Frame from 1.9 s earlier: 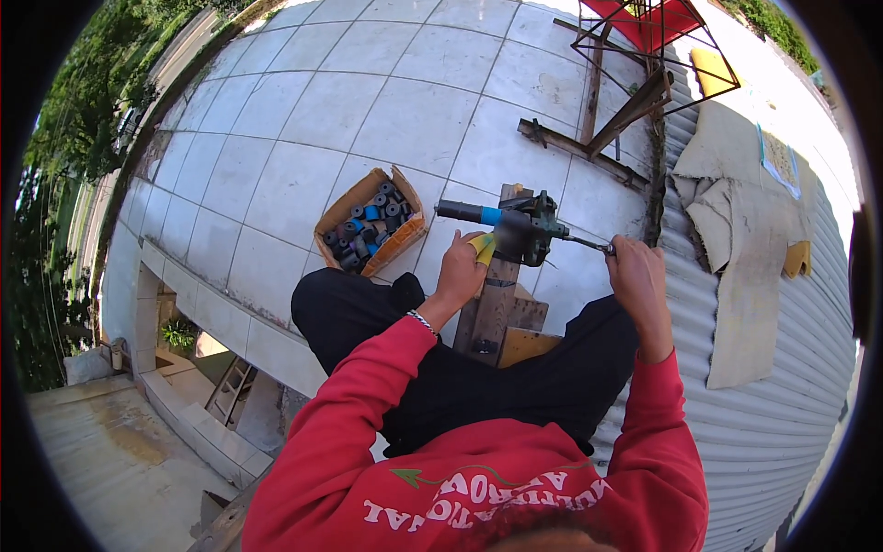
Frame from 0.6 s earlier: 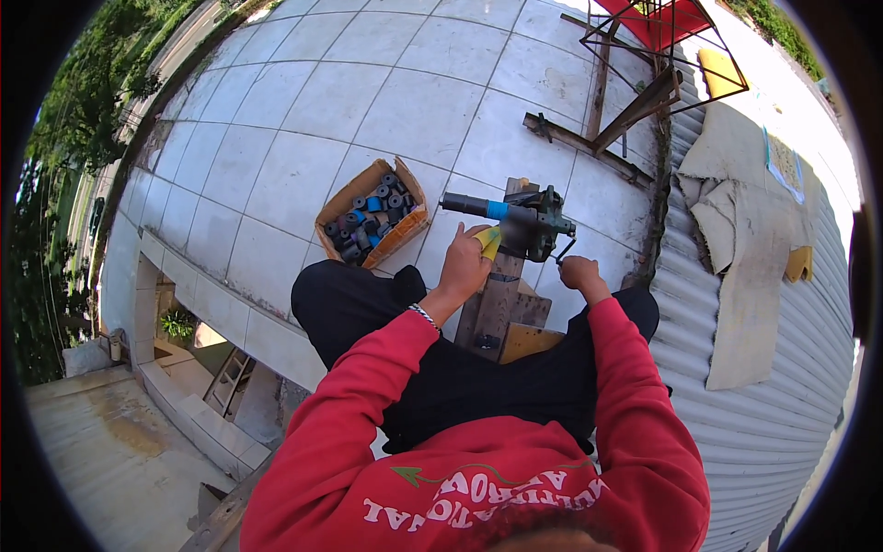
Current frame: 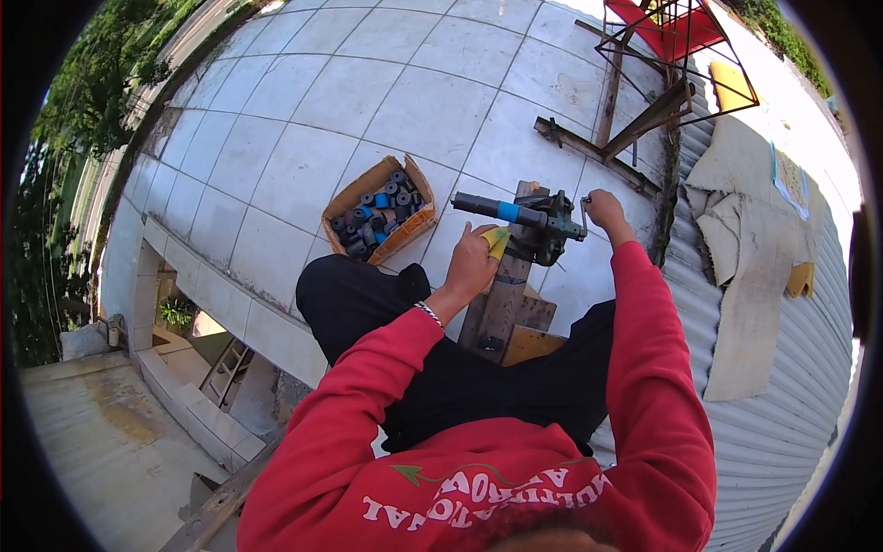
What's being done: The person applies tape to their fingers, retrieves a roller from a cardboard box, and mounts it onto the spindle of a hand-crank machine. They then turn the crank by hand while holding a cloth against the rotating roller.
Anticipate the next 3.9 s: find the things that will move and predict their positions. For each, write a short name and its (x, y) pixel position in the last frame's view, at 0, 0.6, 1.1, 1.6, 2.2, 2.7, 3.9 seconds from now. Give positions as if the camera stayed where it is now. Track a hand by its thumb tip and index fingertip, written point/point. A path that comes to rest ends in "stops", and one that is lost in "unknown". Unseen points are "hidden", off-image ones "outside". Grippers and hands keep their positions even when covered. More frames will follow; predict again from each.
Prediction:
metal crank handle: (584, 217) (605, 212) (585, 274) (571, 253) (592, 207) (606, 241) (592, 204)
right hand: (587, 204)/(591, 206) (627, 201)/(632, 197) (596, 316)/(596, 313) (569, 272)/(570, 270) (603, 187)/(605, 179) (635, 255)/(633, 240) (606, 186)/(608, 179)

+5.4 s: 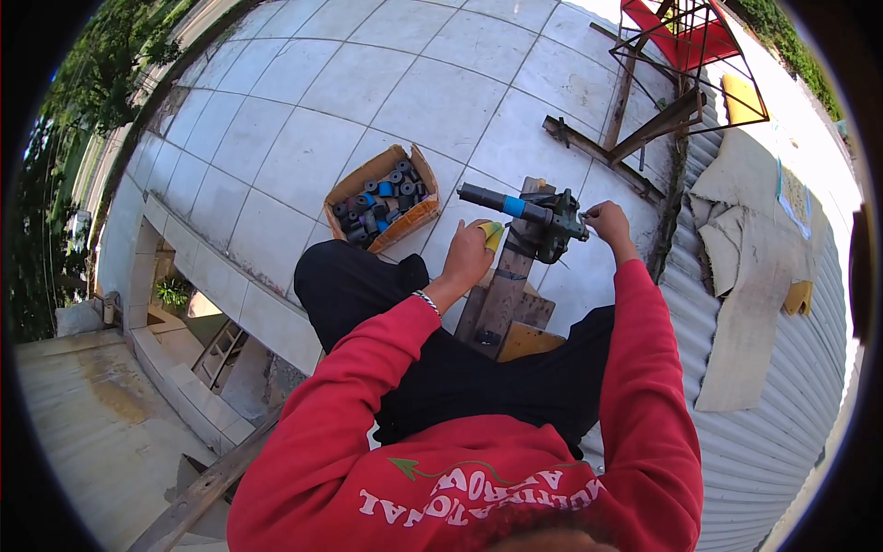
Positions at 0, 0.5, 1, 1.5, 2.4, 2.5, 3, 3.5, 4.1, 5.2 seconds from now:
metal crank handle: (584, 221) (605, 207) (591, 268) (573, 262) (604, 204) (608, 208) (591, 266) (572, 264) (587, 218) (596, 263)
right hand: (587, 221)/(588, 215) (629, 189)/(632, 181) (616, 307)/(616, 295) (571, 289)/(572, 281) (626, 186)/(628, 177) (634, 192)/(637, 182) (611, 310)/(613, 298) (570, 293)/(572, 285) (594, 211)/(596, 206) (622, 293)/(626, 282)

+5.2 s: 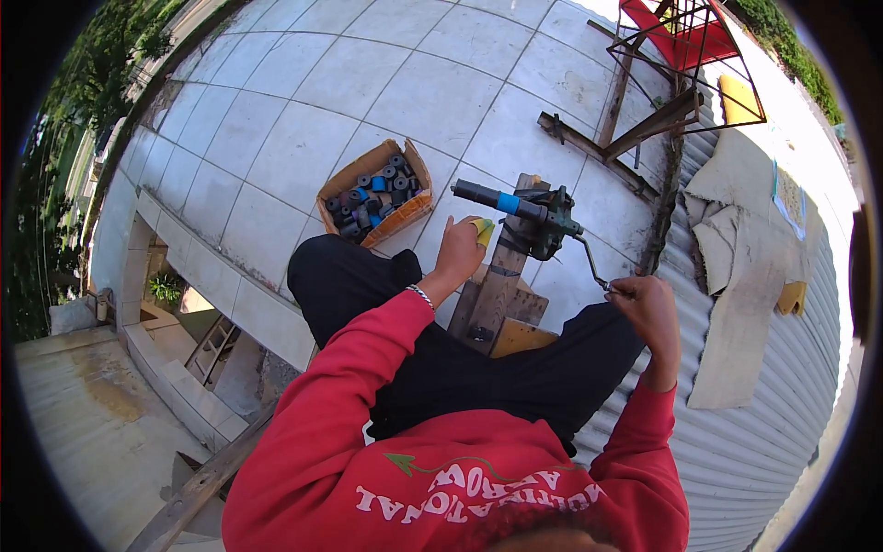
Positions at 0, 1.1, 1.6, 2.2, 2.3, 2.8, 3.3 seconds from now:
metal crank handle: (590, 261) (581, 216) (599, 204) (605, 234) (598, 248) (569, 270) (576, 235)
right hand: (616, 291)/(620, 279) (586, 209)/(588, 204) (620, 185)/(624, 177) (633, 243)/(638, 234) (628, 268)/(632, 258) (567, 309)/(569, 301) (571, 241)/(575, 234)

